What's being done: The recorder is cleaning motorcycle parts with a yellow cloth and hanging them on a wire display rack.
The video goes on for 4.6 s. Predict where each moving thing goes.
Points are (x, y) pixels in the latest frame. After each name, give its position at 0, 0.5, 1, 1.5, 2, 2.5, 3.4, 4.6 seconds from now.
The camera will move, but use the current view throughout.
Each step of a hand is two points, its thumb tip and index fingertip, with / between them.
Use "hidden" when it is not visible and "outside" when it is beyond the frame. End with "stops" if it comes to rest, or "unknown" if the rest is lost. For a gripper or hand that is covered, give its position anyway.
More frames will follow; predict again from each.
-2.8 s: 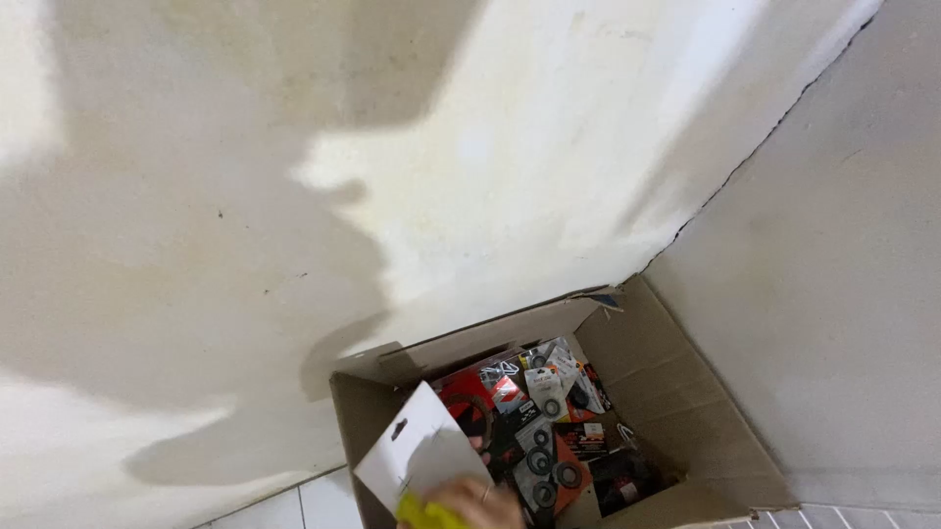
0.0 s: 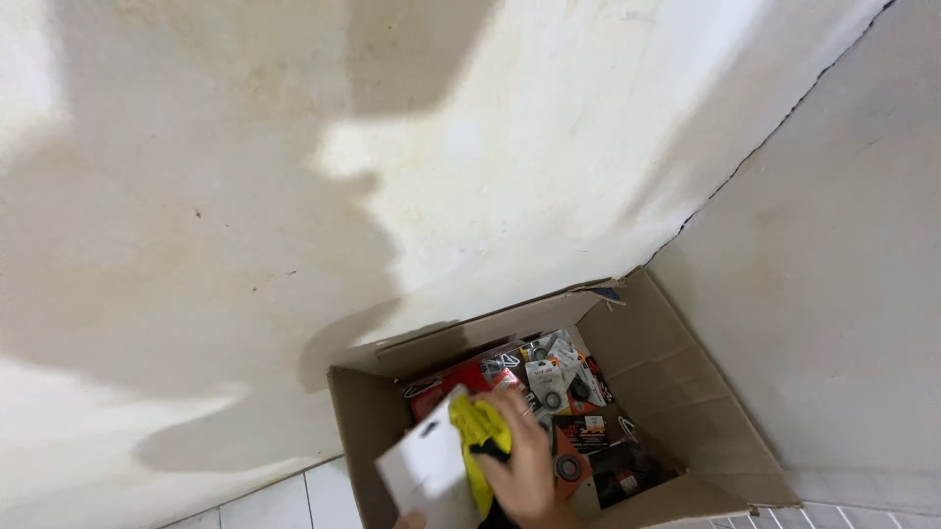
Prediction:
yellow cloth: (479, 438) (482, 429) (432, 515) (455, 496) (475, 474) (522, 456) (465, 463) (463, 452)
oil seal blister pack with white back: hidden hidden (409, 448) (404, 439) (400, 440) (405, 442) hidden (481, 454)
right hand: (480, 452)/(477, 403) (482, 442)/(492, 396) (456, 510)/(451, 477) (474, 507)/(467, 475) (464, 519)/(466, 514) (533, 460)/(539, 413) (459, 480)/(463, 447) (471, 470)/(455, 420)

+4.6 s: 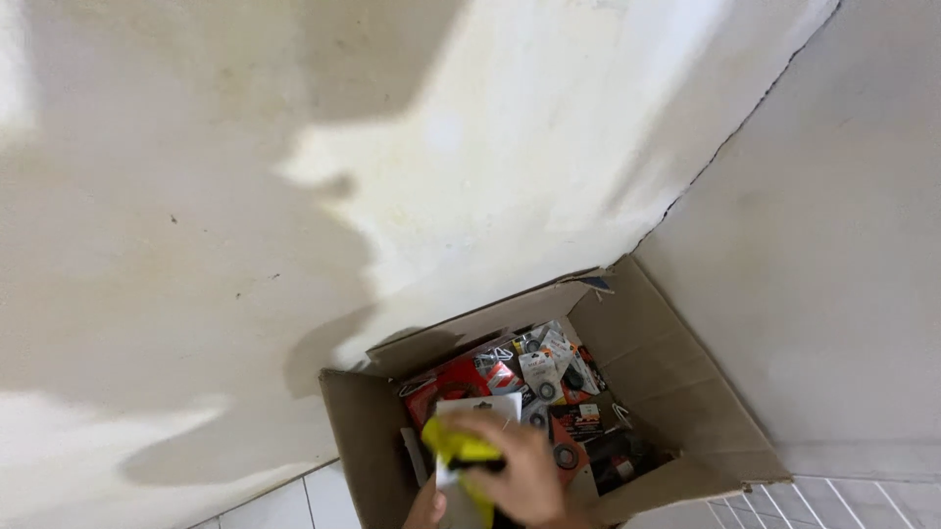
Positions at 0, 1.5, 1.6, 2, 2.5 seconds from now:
yellow cloth: (459, 448) (486, 417) (482, 431) (501, 425) (475, 525)
oil seal blister pack with white back: (478, 448) hidden hidden hidden (412, 441)
right hand: (467, 466)/(449, 417) (493, 430)/(488, 381) (490, 439)/(483, 390) (498, 440)/(500, 394) (459, 513)/(445, 509)

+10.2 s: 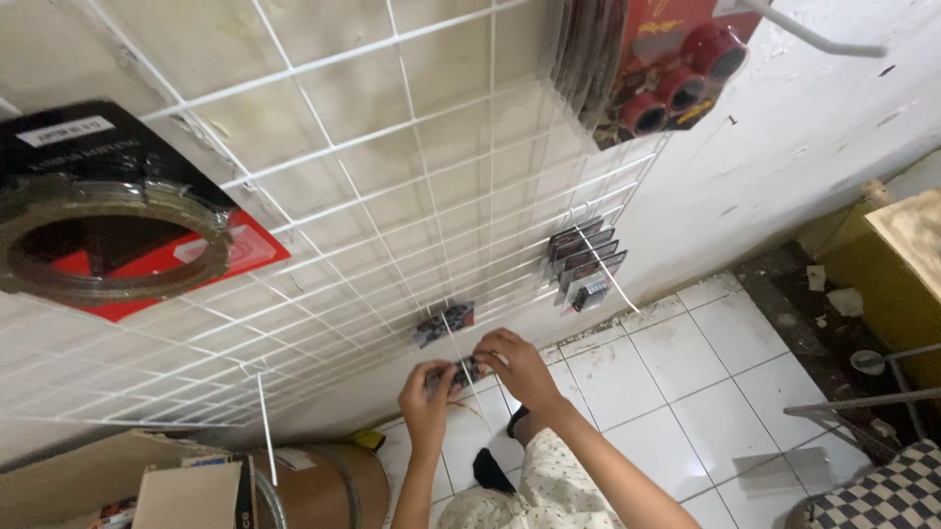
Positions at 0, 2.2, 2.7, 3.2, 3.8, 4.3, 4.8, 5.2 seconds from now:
yellow cloth: hidden outside outside outside outside outside (172, 528) outside
oil seal blister pack with white back: (456, 375) (462, 309) (462, 309) hidden hidden hidden hidden hidden
left hand: (453, 371)/(450, 367) outside outside outside outside outside outside outside
right hand: (480, 360)/(479, 351) outside outside outside outside outside outside outside

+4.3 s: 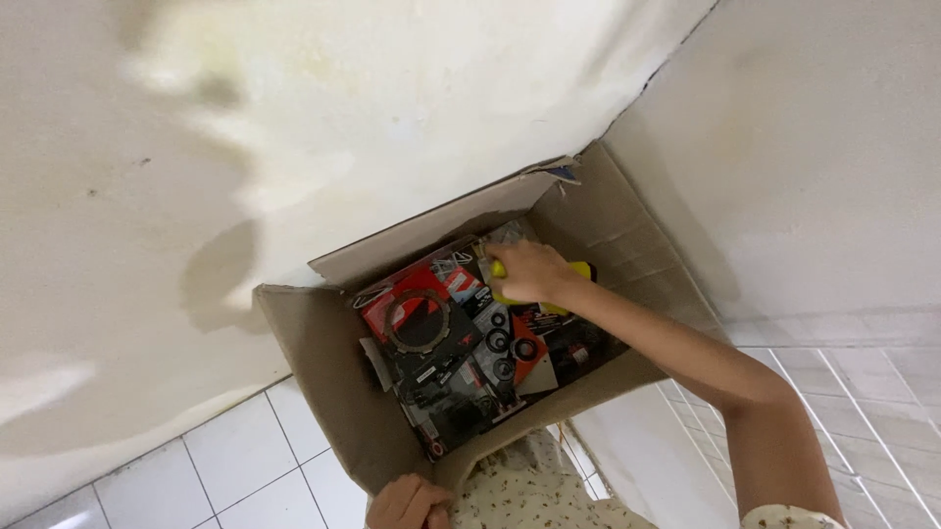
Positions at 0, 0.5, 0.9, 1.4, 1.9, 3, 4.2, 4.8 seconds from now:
yellow cloth: (537, 288) (553, 342) (564, 332) (547, 404) (465, 373) (431, 391) (418, 415) (438, 402)
grey and orange oil seal blister pack: (504, 342) (504, 342) (502, 336) (438, 383) (419, 391) (438, 425) (413, 396) (409, 404)
left hand: (433, 496)/(438, 501) (429, 495)/(433, 497) (428, 493)/(434, 493) (383, 439)/(391, 382) (390, 415)/(355, 371) (421, 438)/(388, 384) (406, 440)/(359, 395) (398, 434)/(358, 390)
right hand: (494, 283)/(493, 260) (508, 328)/(518, 311) (514, 309)/(504, 296) (486, 371)/(473, 364) (455, 387)/(443, 361) (404, 402)/(382, 389) (395, 402)/(387, 389) (415, 417)/(397, 392)

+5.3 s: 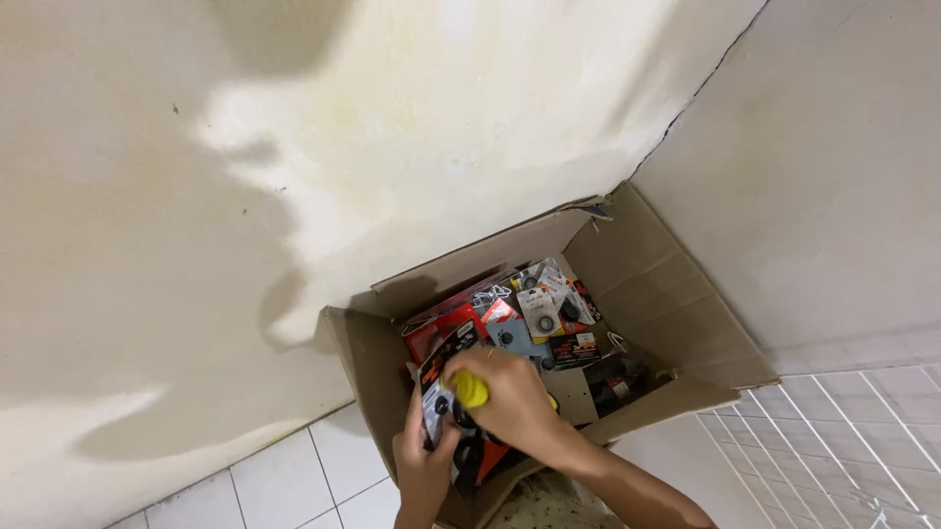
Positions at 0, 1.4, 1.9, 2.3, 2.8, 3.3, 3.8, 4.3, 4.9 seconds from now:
yellow cloth: (473, 389) (471, 423) (476, 416) (494, 409) (502, 426) (511, 429) (503, 444) (511, 404) (508, 394)
grey and orange oil seal blister pack: (456, 408) (455, 386) (461, 381) (463, 381) (449, 385) (442, 381) (451, 389) (446, 391) (455, 399)
left hand: (455, 425)/(425, 381) (424, 423)/(427, 411) (434, 412)/(437, 410) (436, 410)/(444, 400) (419, 412)/(426, 396) (415, 412)/(419, 394) (422, 414)/(423, 394) (417, 412)/(418, 389) (422, 414)/(414, 388)
right hand: (461, 397)/(447, 380) (445, 429)/(462, 395) (459, 418)/(478, 392) (470, 415)/(494, 387) (489, 427)/(501, 406) (483, 434)/(503, 419) (504, 430)/(497, 420) (508, 408)/(505, 390) (497, 391)/(504, 377)

